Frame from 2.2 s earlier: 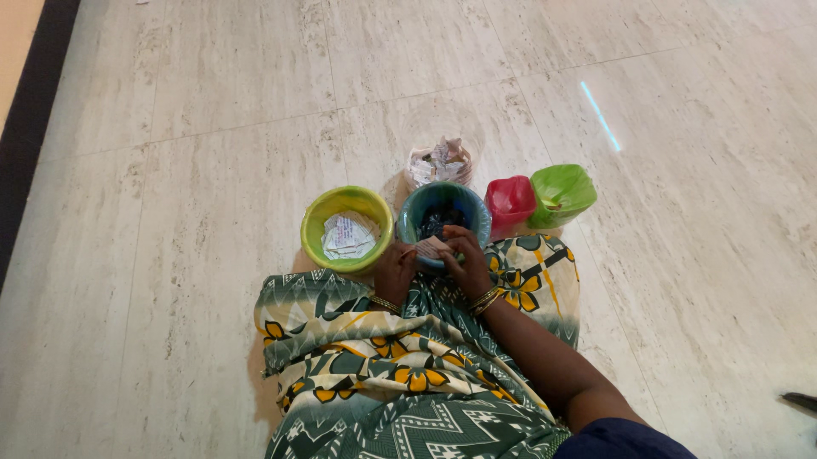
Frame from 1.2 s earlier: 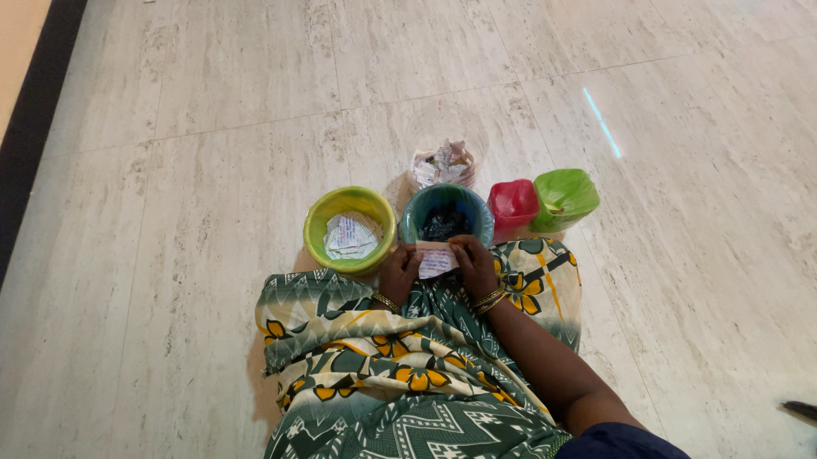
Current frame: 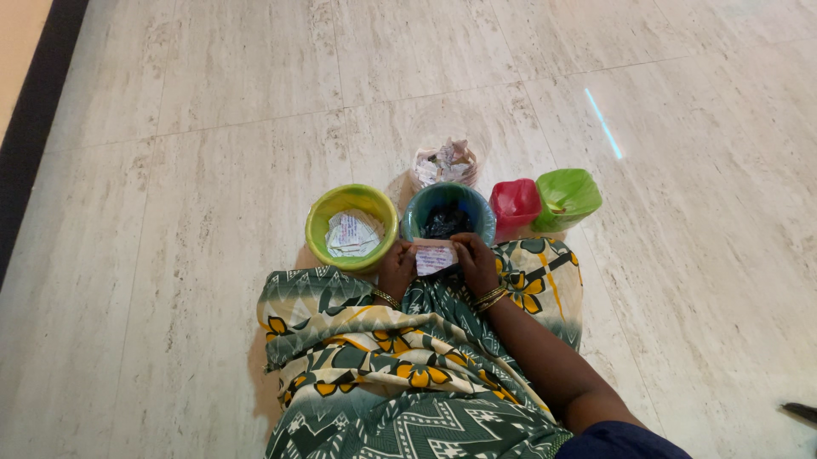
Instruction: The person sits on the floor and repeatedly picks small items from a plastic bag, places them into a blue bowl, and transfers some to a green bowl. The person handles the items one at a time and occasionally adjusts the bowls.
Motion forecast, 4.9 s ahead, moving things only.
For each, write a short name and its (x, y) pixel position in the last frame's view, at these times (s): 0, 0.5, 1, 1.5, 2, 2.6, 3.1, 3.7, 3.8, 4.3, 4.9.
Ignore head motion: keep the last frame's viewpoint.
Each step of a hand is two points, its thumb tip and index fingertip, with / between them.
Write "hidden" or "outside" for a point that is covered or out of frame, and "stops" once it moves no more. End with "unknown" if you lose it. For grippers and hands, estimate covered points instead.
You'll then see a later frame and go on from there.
printed paper slip with brown edge: (434, 256) (438, 239) (440, 223) (431, 227) (383, 204) (350, 209) hidden hidden hidden hidden hidden
left hand: (415, 247)/(417, 249) (419, 247)/(419, 247) (418, 244)/(421, 244) (415, 242)/(416, 244) (440, 267)/(440, 266) (419, 246)/(415, 243) (363, 220)/(364, 204) (380, 229)/(374, 222) (384, 224)/(378, 215) stops
right hand: (458, 244)/(456, 239) (462, 231)/(459, 225) (465, 215)/(462, 212) (456, 216)/(453, 213) (411, 204)/(409, 200) (428, 214)/(425, 207) (460, 166)/(455, 159) (445, 147)/(443, 143) (444, 150)/(443, 147) (449, 157)/(428, 162) (442, 139)/(435, 139)

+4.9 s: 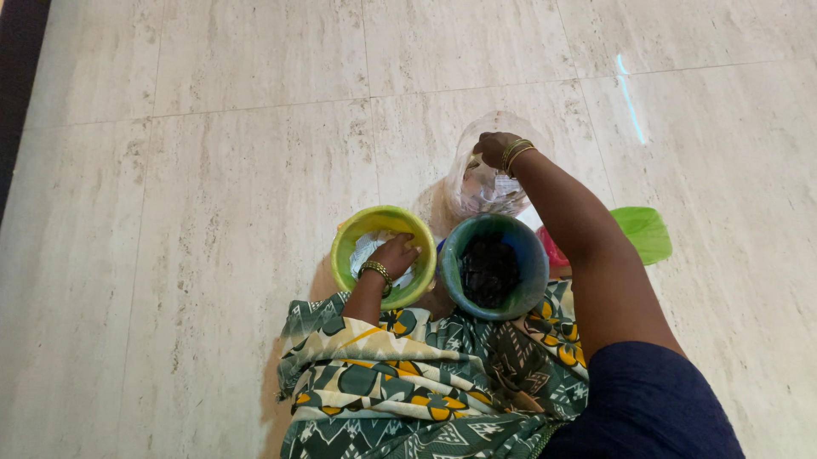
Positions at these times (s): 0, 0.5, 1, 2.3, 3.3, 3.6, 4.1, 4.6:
small folded printed paper scrap: hidden hidden hidden hidden (508, 171) (496, 204) (440, 251) (452, 257)
left hand: (418, 249)/(410, 236) (418, 251)/(410, 238) (419, 251)/(410, 238) (421, 253)/(412, 240) (409, 249)/(409, 239) (426, 253)/(433, 249) (447, 264)/(439, 243) (442, 252)/(445, 249)
right hand: (482, 156)/(473, 153) (484, 152)/(474, 147) (469, 168)/(464, 157) (470, 175)/(470, 173) (525, 170)/(520, 173) (504, 214)/(495, 201) (473, 270)/(455, 248) (486, 270)/(478, 251)

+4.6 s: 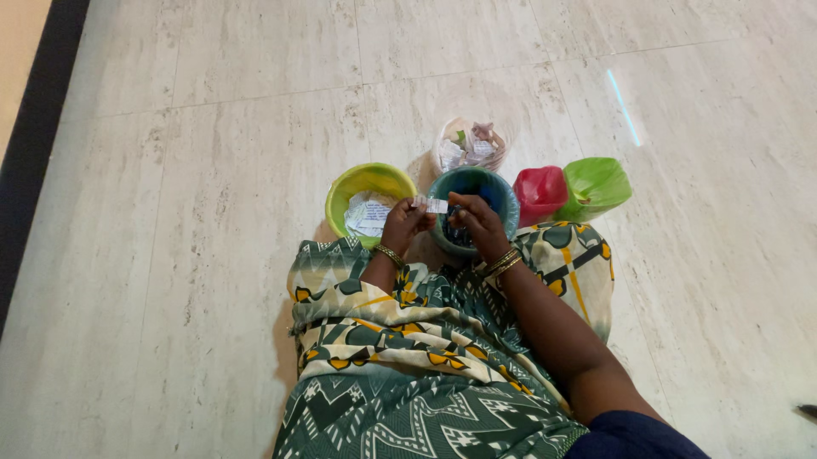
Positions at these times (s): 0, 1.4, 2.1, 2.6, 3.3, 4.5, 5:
small folded printed paper scrap: (431, 205) (436, 225) (438, 226) (440, 211) (396, 201) hidden hidden
left hand: (423, 203)/(426, 202) (433, 217)/(435, 216) (433, 218)/(432, 219) (422, 214)/(426, 205) (394, 202)/(392, 197) stops
right hand: (462, 212)/(454, 197) (446, 224)/(442, 214) (450, 219)/(448, 216) (460, 208)/(458, 206) (457, 214)/(454, 210) (469, 116)/(466, 112) (457, 151)/(459, 148)

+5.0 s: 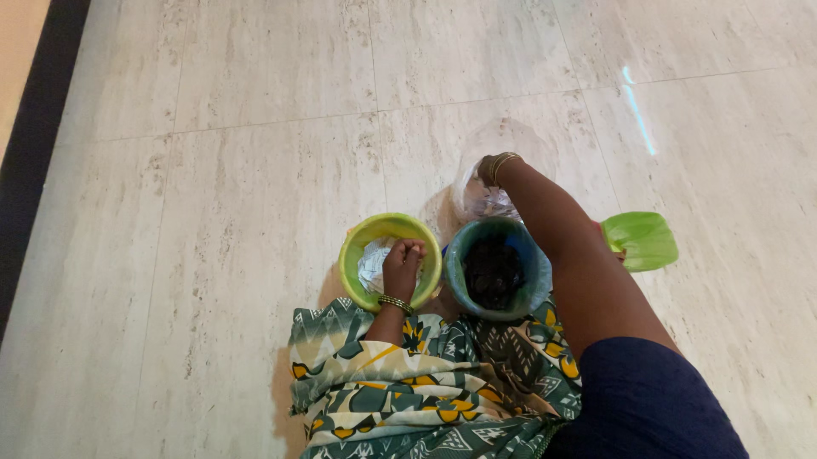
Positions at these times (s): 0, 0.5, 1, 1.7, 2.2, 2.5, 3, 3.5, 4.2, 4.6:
green and clear plastic wrapper: (487, 173) (484, 169) (480, 166) (486, 156) (491, 146) (524, 156) (501, 260) (458, 279) (463, 277) (475, 275)
left hand: (417, 247)/(421, 244) (419, 247)/(424, 245) (419, 247)/(424, 245) (421, 247)/(426, 245) (420, 246)/(424, 245) (421, 249)/(425, 246) (452, 272)/(450, 260) (451, 271)/(449, 273) (444, 269)/(445, 274) (445, 275)/(450, 280)
right hand: (486, 187)/(487, 183) (500, 176)/(500, 179) (493, 158)/(483, 160) (488, 186)/(483, 180) (506, 151)/(502, 154) (541, 176)/(534, 171) (516, 273)/(514, 270) (491, 286)/(487, 270) (503, 269)/(500, 267) (508, 263)/(505, 258)

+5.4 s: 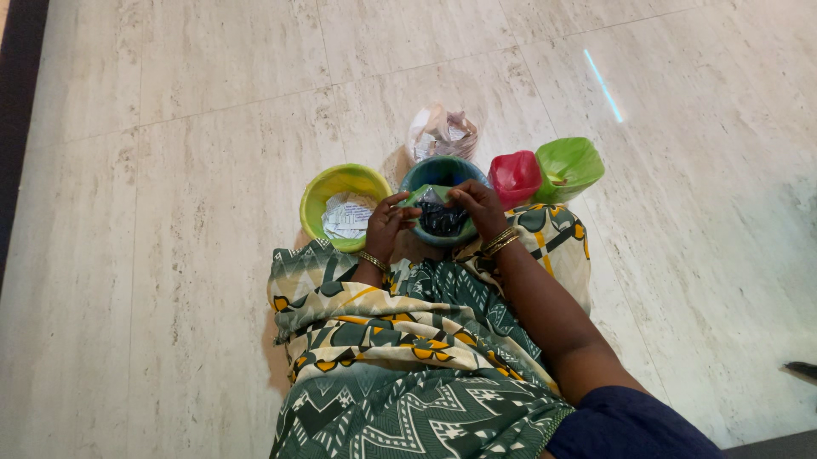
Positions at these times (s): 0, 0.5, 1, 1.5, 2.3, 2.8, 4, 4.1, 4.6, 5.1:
green and clear plastic wrapper: (428, 196) (435, 195) (435, 198) (435, 198) (434, 197) (434, 193) (462, 183) (458, 203) (443, 214) (441, 210)
left hand: (403, 211)/(406, 193) (411, 212)/(411, 199) (413, 214)/(414, 210) (410, 212)/(412, 209) (410, 214)/(410, 214) (407, 208)/(406, 205) (397, 208)/(401, 201) (397, 209)/(401, 203) (397, 213)/(403, 208) (400, 211)/(406, 207)
right hand: (456, 193)/(452, 194) (455, 192)/(457, 178) (458, 193)/(453, 189) (461, 190)/(455, 186) (465, 189)/(458, 186) (463, 189)/(455, 187) (472, 189)/(465, 178) (469, 194)/(460, 184) (444, 223)/(439, 220) (437, 216)/(434, 217)

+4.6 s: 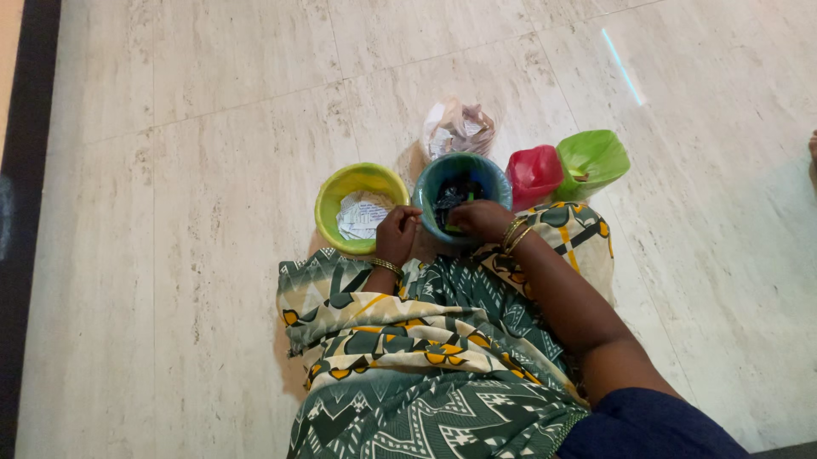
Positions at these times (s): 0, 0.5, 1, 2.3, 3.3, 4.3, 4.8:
pinkish printed paper scrap: hidden hidden hidden hidden (480, 132) (445, 229) (440, 225)
left hand: (412, 216)/(417, 210) (415, 215)/(421, 210) (410, 208)/(414, 203) (405, 206)/(408, 201) (408, 207)/(412, 203) (426, 228)/(425, 231) (417, 217)/(417, 222)
right hand: (460, 224)/(454, 220) (453, 217)/(449, 218) (449, 124)/(455, 124) (475, 136)/(473, 129) (486, 124)/(476, 120) (458, 224)/(454, 222) (455, 214)/(450, 213)

